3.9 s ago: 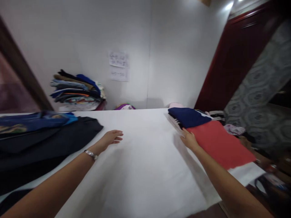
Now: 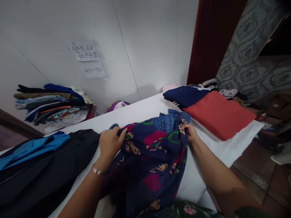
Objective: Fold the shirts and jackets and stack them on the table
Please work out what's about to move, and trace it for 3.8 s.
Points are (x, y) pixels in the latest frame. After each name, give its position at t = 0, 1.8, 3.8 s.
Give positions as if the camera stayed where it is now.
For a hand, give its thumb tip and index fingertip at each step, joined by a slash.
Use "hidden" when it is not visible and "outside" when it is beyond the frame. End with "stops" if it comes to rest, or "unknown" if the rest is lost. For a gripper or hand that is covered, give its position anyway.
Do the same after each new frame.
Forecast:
navy patterned shirt with denim trim: (148, 157) (160, 184) (137, 134)
left hand: (126, 130)/(122, 132) (163, 175)/(167, 175) (18, 48)/outside
right hand: (182, 128)/(180, 124) (209, 150)/(207, 147) (164, 34)/(172, 19)

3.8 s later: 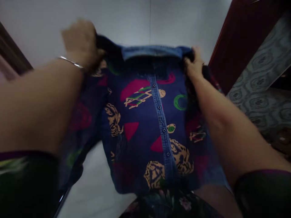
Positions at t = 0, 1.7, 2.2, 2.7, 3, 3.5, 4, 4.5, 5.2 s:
navy patterned shirt with denim trim: (150, 121) (152, 142) (154, 141) (152, 141) (152, 141) (152, 140) (153, 140) (156, 139) (156, 139)
right hand: (188, 57)/(196, 48) (198, 145)/(196, 144) (167, 148)/(163, 140) unknown

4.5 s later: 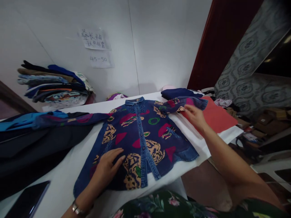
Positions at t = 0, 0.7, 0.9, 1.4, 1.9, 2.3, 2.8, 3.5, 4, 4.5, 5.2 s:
left hand: (124, 158)/(125, 152) (143, 187)/(142, 178) (140, 187)/(141, 179) (140, 183)/(141, 179) (140, 177)/(138, 178) (141, 177)/(139, 179) (147, 186)/(143, 183) (146, 175)/(145, 176) (149, 174)/(149, 173) (122, 184)/(126, 175) (143, 173)/(143, 172)
right hand: (185, 111)/(182, 108) (162, 184)/(155, 169) (161, 176)/(157, 173) (160, 180)/(154, 168) (162, 165)/(161, 168) (160, 163)/(158, 165) (160, 173)/(156, 173) (159, 179)/(153, 178) (156, 176)/(151, 177) (153, 151)/(149, 150) (152, 144)/(149, 143)

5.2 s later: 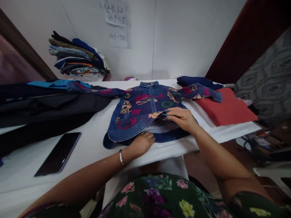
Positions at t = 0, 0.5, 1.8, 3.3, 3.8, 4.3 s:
navy patterned shirt with denim trim: (151, 109) (153, 112) (152, 118) stops
left hand: (153, 142)/(153, 142) (153, 150)/(153, 151) (103, 137)/(102, 137) (120, 96)/(120, 94) (121, 89)/(118, 92) (126, 92)/(124, 92)
right hand: (168, 116)/(165, 116) (163, 141)/(160, 141) (165, 155)/(156, 155) (177, 119)/(179, 113) (177, 121)/(179, 115) unknown

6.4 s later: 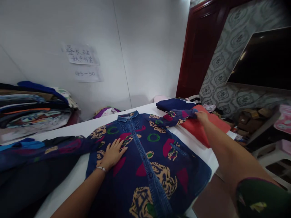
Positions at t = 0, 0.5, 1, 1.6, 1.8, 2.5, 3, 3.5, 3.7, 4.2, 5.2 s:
navy patterned shirt with denim trim: (143, 155) (142, 158) (139, 162) (143, 161) (140, 159) (133, 163) (133, 159) (128, 158) (128, 159) (132, 160) (131, 170)
left hand: (126, 148)/(123, 140) (138, 141)/(136, 133) (147, 127)/(148, 126) (123, 98)/(128, 99) (101, 99)/(109, 100) (109, 135)/(116, 136) (133, 120)/(133, 122) (128, 123)/(126, 125) (127, 125)/(125, 126) (135, 129)/(133, 126) (115, 148)/(113, 142)
right hand: (196, 109)/(199, 112) (174, 100)/(177, 102) (177, 143)/(173, 139) (185, 154)/(179, 149) (173, 166)/(167, 163) (154, 158)/(150, 149) (150, 163)/(148, 151) unknown

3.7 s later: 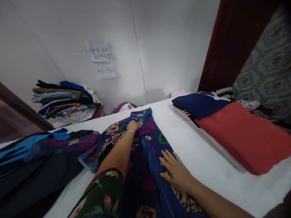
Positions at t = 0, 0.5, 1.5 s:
navy patterned shirt with denim trim: (139, 157) (143, 161) (138, 182)
left hand: (139, 122)/(137, 124) (147, 128)/(145, 124) (123, 149)/(122, 142)
right hand: (161, 175)/(158, 158) (161, 174)/(159, 157) (168, 206)/(162, 181)

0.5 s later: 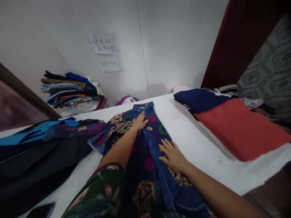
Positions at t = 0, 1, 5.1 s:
navy patterned shirt with denim trim: (143, 148) (138, 164) (144, 153)
left hand: (148, 120)/(146, 116) (126, 136)/(125, 131) unknown
right hand: (159, 159)/(158, 146) (164, 183)/(160, 164) (153, 108)/(155, 105)

